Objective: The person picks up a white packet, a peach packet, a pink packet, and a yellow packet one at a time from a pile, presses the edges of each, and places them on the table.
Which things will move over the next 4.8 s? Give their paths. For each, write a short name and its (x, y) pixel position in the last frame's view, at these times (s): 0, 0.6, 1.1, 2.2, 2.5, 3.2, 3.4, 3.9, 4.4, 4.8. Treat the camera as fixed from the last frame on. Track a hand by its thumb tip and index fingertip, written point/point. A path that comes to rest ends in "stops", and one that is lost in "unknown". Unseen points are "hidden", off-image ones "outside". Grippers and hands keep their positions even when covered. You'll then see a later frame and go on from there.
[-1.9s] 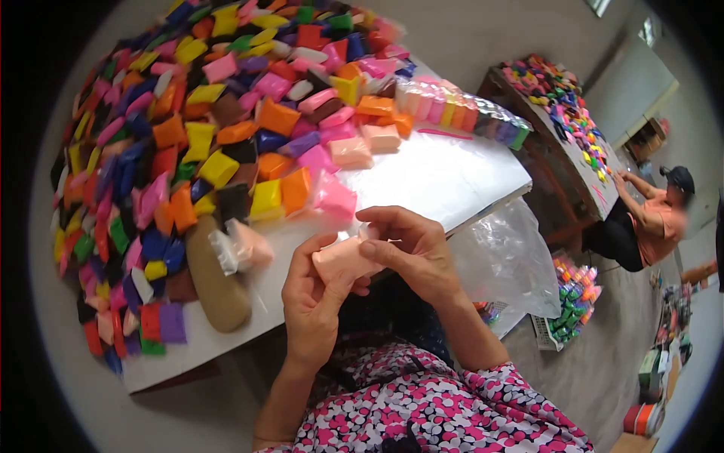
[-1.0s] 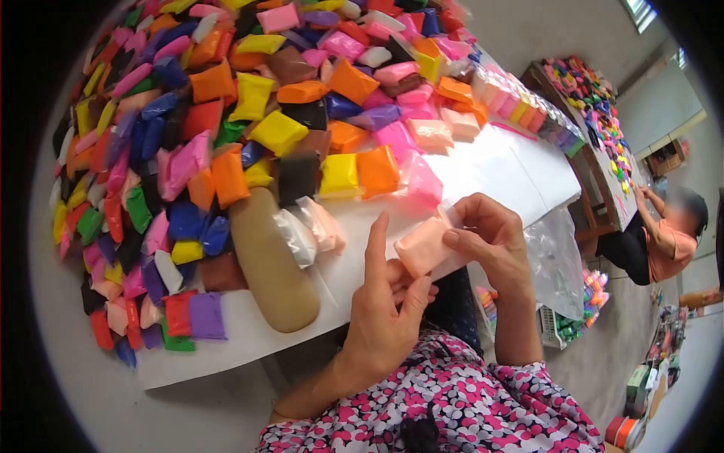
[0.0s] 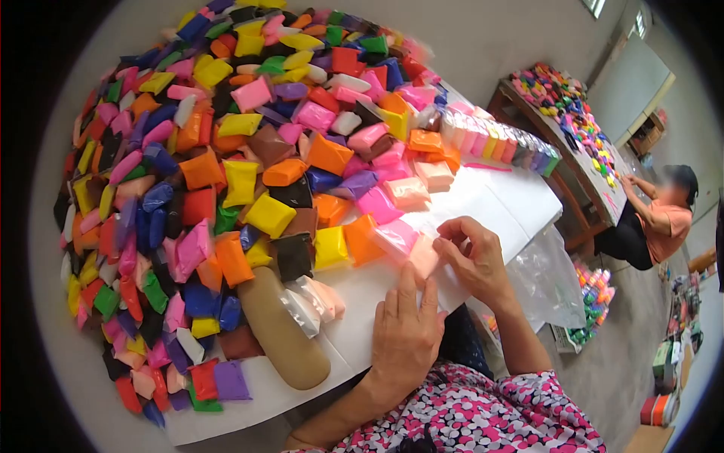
pink clay packet: (396, 238) (396, 238) (396, 238) (396, 238) (396, 238) (396, 238) (396, 238) (402, 235) (386, 229) (413, 265)
left hand: (438, 318)/(431, 278) (437, 315)/(431, 272) (438, 315)/(430, 275) (439, 312)/(433, 275) (439, 311)/(433, 274) (437, 309)/(431, 276) (435, 311)/(428, 280) (412, 276)/(410, 246) (405, 248)/(391, 242) (419, 272)/(424, 275)
right hand: (439, 242)/(444, 235) (405, 215)/(408, 199) (269, 160)/(270, 152) (467, 250)/(463, 235) (460, 242)/(458, 231) (458, 242)/(457, 234) (456, 242)/(457, 234) (456, 243)/(457, 238) (457, 240)/(457, 233) (456, 266)/(451, 242)

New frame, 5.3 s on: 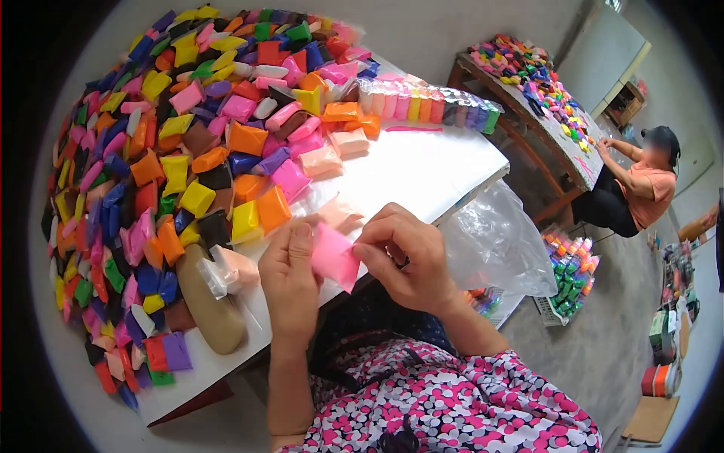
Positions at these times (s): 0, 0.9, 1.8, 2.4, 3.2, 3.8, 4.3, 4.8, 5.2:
pink clay packet: (335, 255) (325, 242) (331, 250) (332, 249) (371, 188) (360, 188) stops
light pink clay packet: (283, 116) (283, 116) (283, 116) (283, 116) (283, 116) (283, 116) (275, 121) (310, 153) (311, 214)
left hand: (304, 224)/(316, 234) (324, 271)/(318, 283) (334, 276)/(324, 292) (336, 278)/(328, 288) (338, 276)/(333, 276) (330, 260)/(315, 231) (332, 258)/(322, 226) (322, 254)/(312, 230) (316, 245)/(301, 231)
right hand: (359, 249)/(363, 241) (345, 256)/(354, 253) (353, 259)/(362, 255) (354, 258)/(362, 251) (387, 197)/(394, 195) (368, 185)/(385, 175) (272, 126)/(267, 115) (312, 137)/(316, 150) (307, 184)/(305, 194)

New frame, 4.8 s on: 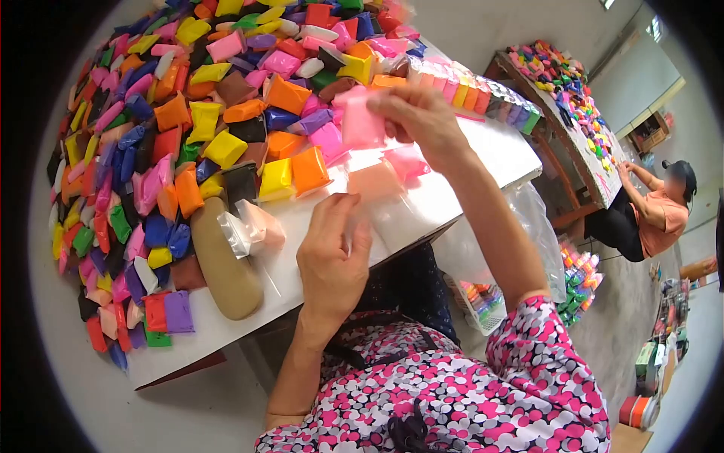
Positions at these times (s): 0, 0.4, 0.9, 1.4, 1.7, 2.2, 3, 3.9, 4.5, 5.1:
light pink clay packet: (361, 118) (358, 179) (362, 192) (340, 193) (337, 200) (346, 205) (278, 115) stops
pink clay packet: hidden hidden hidden hidden hidden hidden hidden (154, 305) (378, 241) (387, 230)
left hand: (362, 223)/(354, 196) (360, 212)/(344, 195) (357, 226)/(350, 226) (346, 237)/(340, 238) (340, 239)/(333, 244) (352, 238)/(339, 251) (83, 163)/(79, 153) (123, 316)/(112, 282) (355, 252)/(363, 239) (348, 232)/(359, 232)
right hand: (369, 101)/(369, 116) (361, 147)/(355, 157) (360, 163)/(357, 164) (337, 209)/(335, 151) (349, 231)/(337, 164) (373, 223)/(376, 214) (309, 125)/(306, 111) (356, 276)/(358, 250) (374, 267)/(398, 223) (386, 255)/(397, 215)

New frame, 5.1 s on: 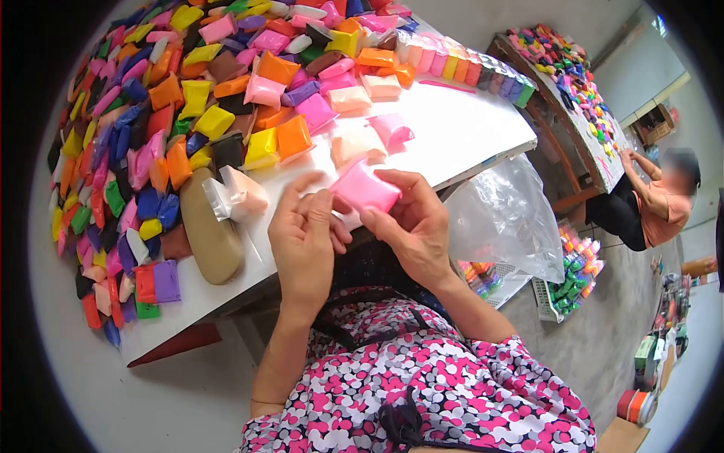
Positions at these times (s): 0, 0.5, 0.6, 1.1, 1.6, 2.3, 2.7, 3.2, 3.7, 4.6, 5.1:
pink clay packet: (364, 189) (348, 204) (347, 206) (342, 207) (349, 206) (349, 201) (346, 201) (345, 212) (345, 215) (258, 173) (252, 174)
left hand: (324, 190)/(336, 192) (351, 234)/(340, 225) (351, 234)/(340, 231) (343, 233)/(338, 237) (342, 234)/(338, 233) (341, 232)/(333, 231) (334, 231)/(330, 229) (334, 245)/(332, 233) (321, 240)/(317, 233) (192, 211)/(185, 185) (227, 166)/(232, 138)
right hand: (364, 215)/(376, 175) (367, 219)/(366, 200) (369, 219)/(367, 201) (372, 221)/(374, 216) (369, 227)/(378, 224) (368, 226)/(377, 223) (368, 224)/(379, 223) (369, 237)/(380, 229) (363, 181)/(368, 196) (282, 196)/(276, 161) (277, 195)/(266, 160)

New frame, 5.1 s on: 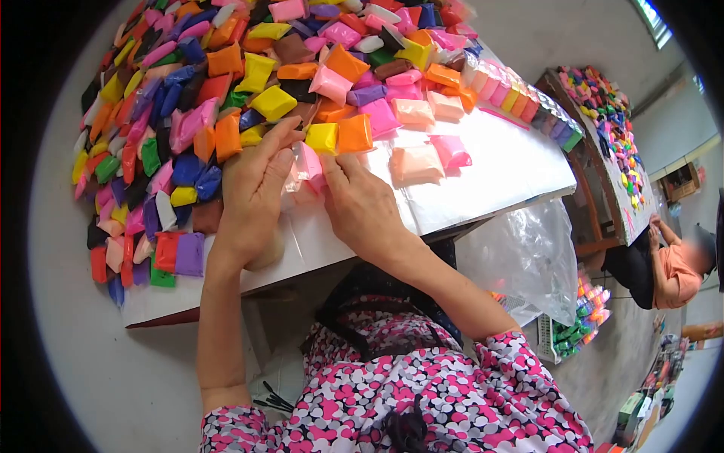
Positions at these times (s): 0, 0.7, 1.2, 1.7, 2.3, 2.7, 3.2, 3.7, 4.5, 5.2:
pink clay packet: (450, 152) (450, 152) (450, 152) (450, 152) (450, 152) (450, 152) (450, 152) (450, 152) (438, 184) (426, 202)
pink clay packet: (310, 166) (313, 166) (324, 169) (326, 175) (313, 171) (314, 166) (314, 167) (319, 172) stops
left hand: (289, 153)/(296, 125) (277, 192)/(284, 131) (279, 188)/(279, 172) (299, 181)/(304, 192) (259, 152)/(269, 127) (277, 153)/(289, 130) (270, 146)/(289, 131) (209, 179)/(234, 145) (436, 222)/(429, 201) (421, 219)/(418, 217)
right hand: (330, 192)/(325, 155) (318, 187)/(323, 148) (318, 195)/(339, 150) (324, 201)/(339, 155) (324, 188)/(326, 153) (329, 186)/(330, 160) (326, 185)/(330, 156) (369, 177)/(378, 151) (439, 174)/(451, 176) (444, 221)/(457, 224)

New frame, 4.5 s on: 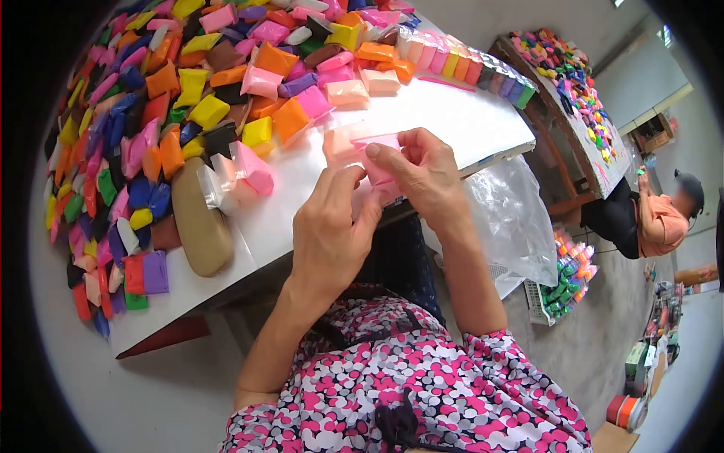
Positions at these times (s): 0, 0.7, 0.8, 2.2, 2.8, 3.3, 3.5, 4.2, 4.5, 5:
pink clay packet: (380, 160) (370, 179) (370, 180) (295, 145) (272, 166) (268, 164) (260, 167) (264, 169) (269, 168) (375, 104)
left hand: (374, 196)/(363, 176) (359, 197)/(356, 195) (361, 197)/(357, 197) (204, 187)/(191, 159) (244, 184)/(244, 122) (244, 185)/(244, 118) (247, 181)/(247, 115) (244, 186)/(246, 117) (244, 185)/(245, 118) (265, 182)/(249, 129)
right hand: (369, 146)/(390, 148) (385, 194)/(399, 195) (385, 196)/(399, 198) (299, 163)/(295, 116) (291, 181)/(292, 130) (286, 177)/(281, 132) (279, 181)/(277, 140) (281, 183)/(280, 138) (284, 182)/(285, 131) (370, 114)/(388, 86)

